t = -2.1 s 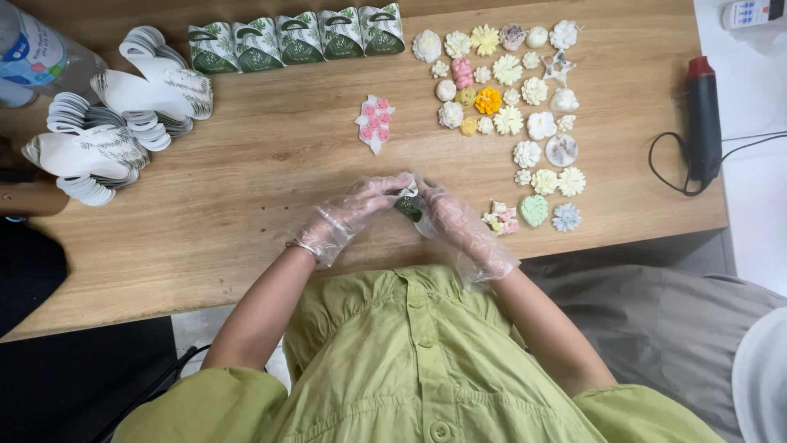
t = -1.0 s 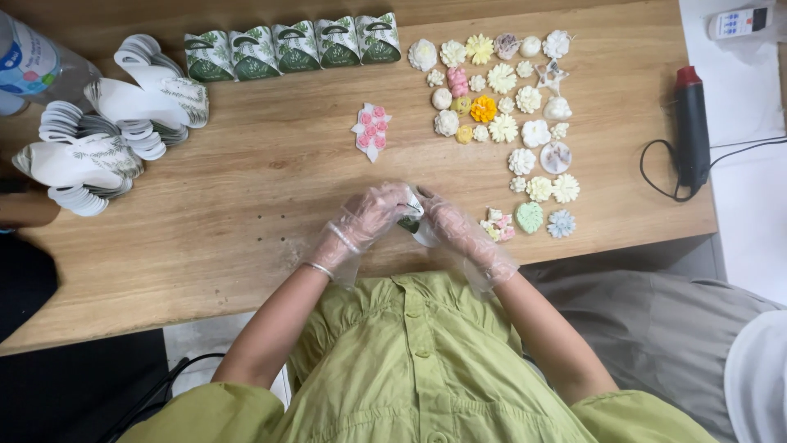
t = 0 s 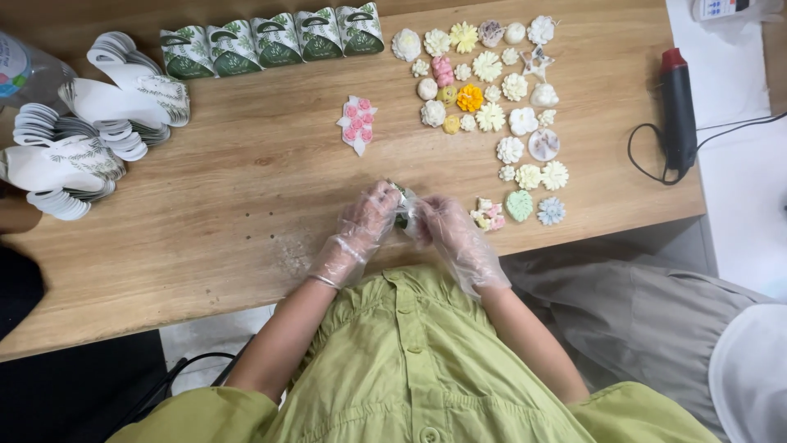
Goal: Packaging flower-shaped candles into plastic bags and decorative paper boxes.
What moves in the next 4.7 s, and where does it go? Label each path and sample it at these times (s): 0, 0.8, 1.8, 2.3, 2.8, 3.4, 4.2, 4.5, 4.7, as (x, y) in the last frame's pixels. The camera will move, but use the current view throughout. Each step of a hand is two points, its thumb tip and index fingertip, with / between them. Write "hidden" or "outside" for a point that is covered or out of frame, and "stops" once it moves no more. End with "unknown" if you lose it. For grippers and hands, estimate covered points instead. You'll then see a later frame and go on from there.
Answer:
left hand: (391, 208)/(397, 199) (396, 214)/(386, 188) (365, 163)/(358, 151) (387, 222)/(384, 193) (400, 216)/(396, 192) (400, 215)/(391, 190) (394, 230)/(391, 227) (393, 225)/(391, 221) (386, 225)/(387, 218)
right hand: (416, 203)/(414, 217) (427, 186)/(445, 177) (380, 273)/(373, 268) (424, 239)/(444, 183) (418, 230)/(424, 195) (415, 233)/(415, 186) (408, 227)/(405, 204) (397, 222)/(395, 220) (390, 213)/(390, 202)

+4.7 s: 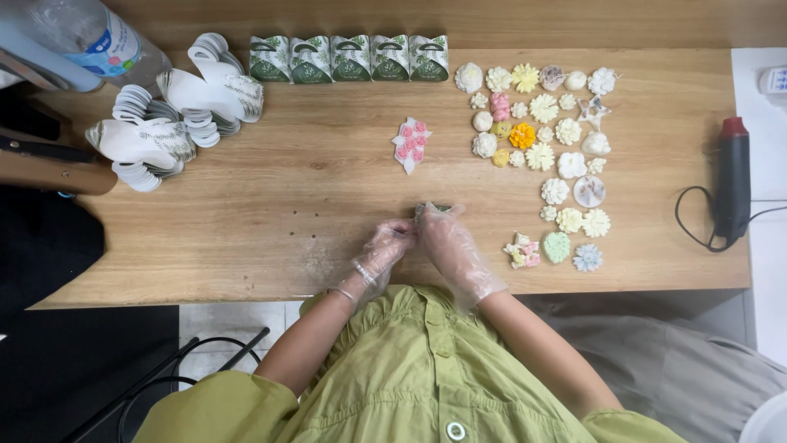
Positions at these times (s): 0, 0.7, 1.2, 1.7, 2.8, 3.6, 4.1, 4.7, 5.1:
green leaf-print paper box: (432, 213) (431, 225) (402, 197) (312, 122) (294, 86) stops
stack of flat paper box blanks: (213, 89) (213, 89) (213, 89) (214, 74) (220, 59) (248, 46) stops
left hand: (420, 236)/(422, 230) (408, 243)/(404, 233) (322, 166)/(294, 142) (279, 91)/(254, 42) (269, 116)/(268, 65) (383, 197)/(361, 154) (674, 54)/outside (688, 159)/(732, 112) (716, 197)/(774, 101)
right hand: (428, 223)/(429, 214) (428, 254)/(445, 212) (412, 218)/(420, 185) (331, 139)/(322, 103) (310, 93)/(303, 59) (469, 169)/(475, 116) outside outside outside

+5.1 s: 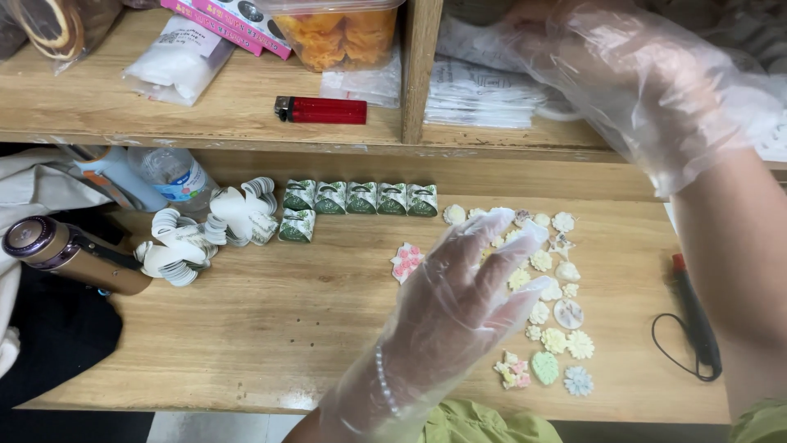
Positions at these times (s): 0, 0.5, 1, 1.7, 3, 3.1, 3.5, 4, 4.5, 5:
printed clear plastic bag: hidden (475, 244) (457, 284) (454, 321) (419, 347) (426, 344) (436, 328) (430, 302) (432, 310) (431, 311)
left hand: (539, 297)/(532, 244) (422, 234)/(487, 220) (444, 296)/(454, 277) (393, 277)/(459, 305) (407, 329)/(423, 327) (402, 318)/(411, 314) (430, 339)/(438, 318) (443, 323)/(441, 319) (432, 327)/(439, 323) (435, 332)/(431, 336)
right hand: (505, 60)/(496, 40) (531, 298)/(510, 272) (542, 277)/(531, 265) (485, 319)/(477, 317) (465, 327)/(452, 340) (468, 325)/(457, 339) (448, 330)/(443, 324) (449, 315)/(431, 308) (451, 317)/(433, 309) (446, 325)/(436, 315)

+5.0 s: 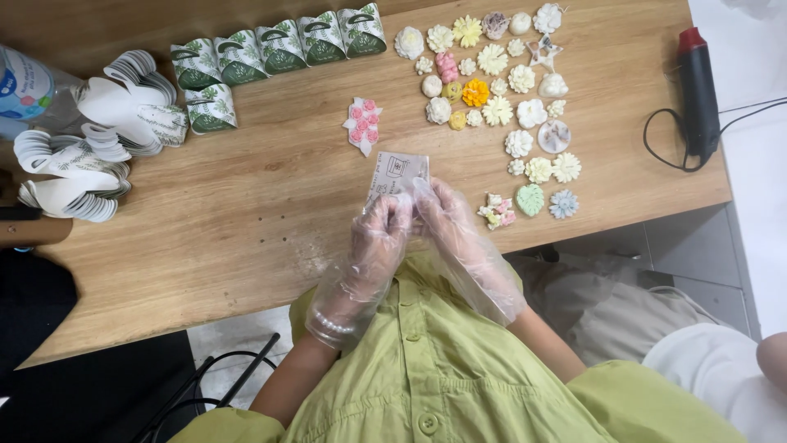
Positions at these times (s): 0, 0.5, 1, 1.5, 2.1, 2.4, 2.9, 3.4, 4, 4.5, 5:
printed clear plastic bag: (400, 180) (402, 203) (428, 220) (410, 222) stops
white flower candle: (518, 143) (518, 143) (518, 143) (518, 143) (514, 145) (519, 130) (499, 109) (507, 112) (516, 129) (521, 141) (539, 126)
left hand: (408, 204)/(404, 209) (447, 238)/(448, 230) (430, 246)/(439, 167) (414, 238)/(399, 173) (420, 238)/(399, 175) (425, 237)/(400, 173) (419, 235)/(398, 172) (412, 231)/(393, 172) (426, 240)/(393, 176) stops
right hand: (419, 194)/(407, 181) (431, 194)/(425, 176) (411, 204)/(403, 204) (540, 139)/(552, 137) (501, 144)/(522, 148) (515, 130)/(514, 122) (530, 106)/(493, 96) (536, 117)/(506, 91) (549, 143)/(513, 93) (524, 172)/(529, 101) (517, 165)/(569, 105)

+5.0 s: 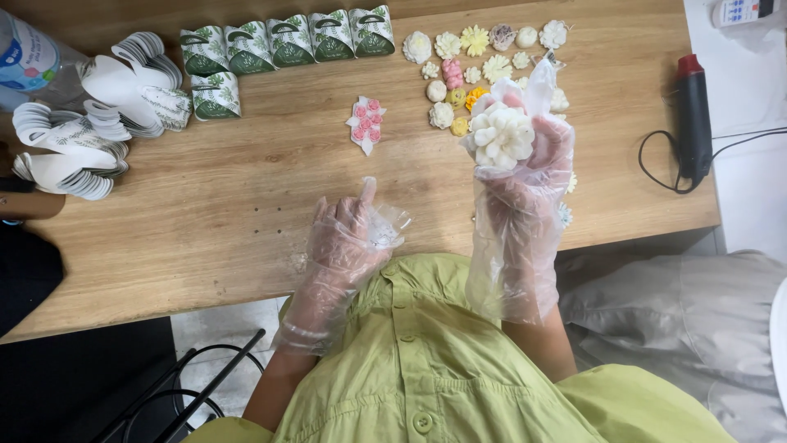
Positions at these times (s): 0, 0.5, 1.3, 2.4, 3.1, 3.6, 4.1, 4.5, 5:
white flower candle: (502, 137) (495, 125) (462, 154) (482, 149) (481, 154) (476, 154) (467, 152) (476, 166) (478, 217)
right hand: (484, 176)/(539, 119) (533, 153)/(530, 95) (497, 137)/(471, 99) (519, 151)/(478, 117) (503, 168)/(489, 126) (512, 154)/(494, 126) (495, 155)/(487, 124) (487, 164)/(494, 125) (483, 170)/(445, 171)

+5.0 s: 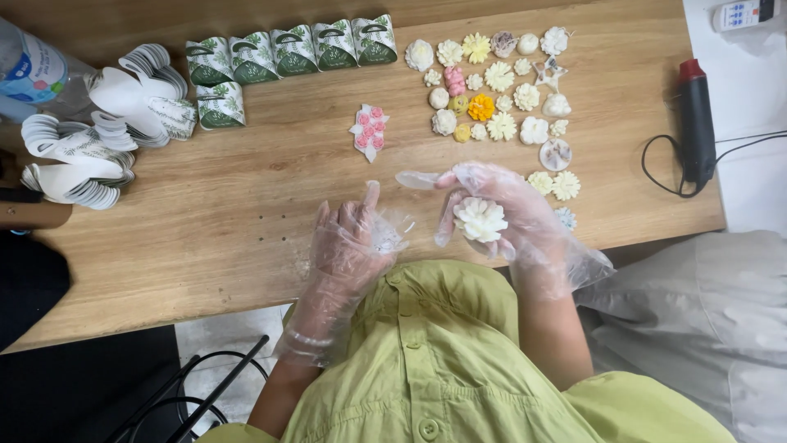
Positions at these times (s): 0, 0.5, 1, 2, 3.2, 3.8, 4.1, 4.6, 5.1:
printed clear plastic bag: (389, 234) (396, 216) (395, 215) (397, 208) (398, 164) (395, 172) (396, 172) (402, 175) (405, 167)
white flower candle: (480, 219) (444, 176) (426, 189) (409, 199) (403, 195) (402, 186) (406, 185) (411, 187) (427, 181)
left hand: (395, 245)/(373, 183) (411, 242)/(369, 147) (393, 240)/(378, 149) (422, 250)/(389, 150) (372, 176)/(373, 184) (384, 173)/(376, 192) (385, 176)/(383, 195) (392, 186)/(390, 196) (385, 179)/(387, 190)
right hand: (484, 172)/(447, 173) (445, 179)/(446, 156) (434, 185)/(426, 173) (409, 200)/(400, 201) (410, 199)/(418, 167) (409, 189)/(413, 168) (406, 189)/(418, 171) (414, 191)/(425, 179) (430, 180)/(436, 162)

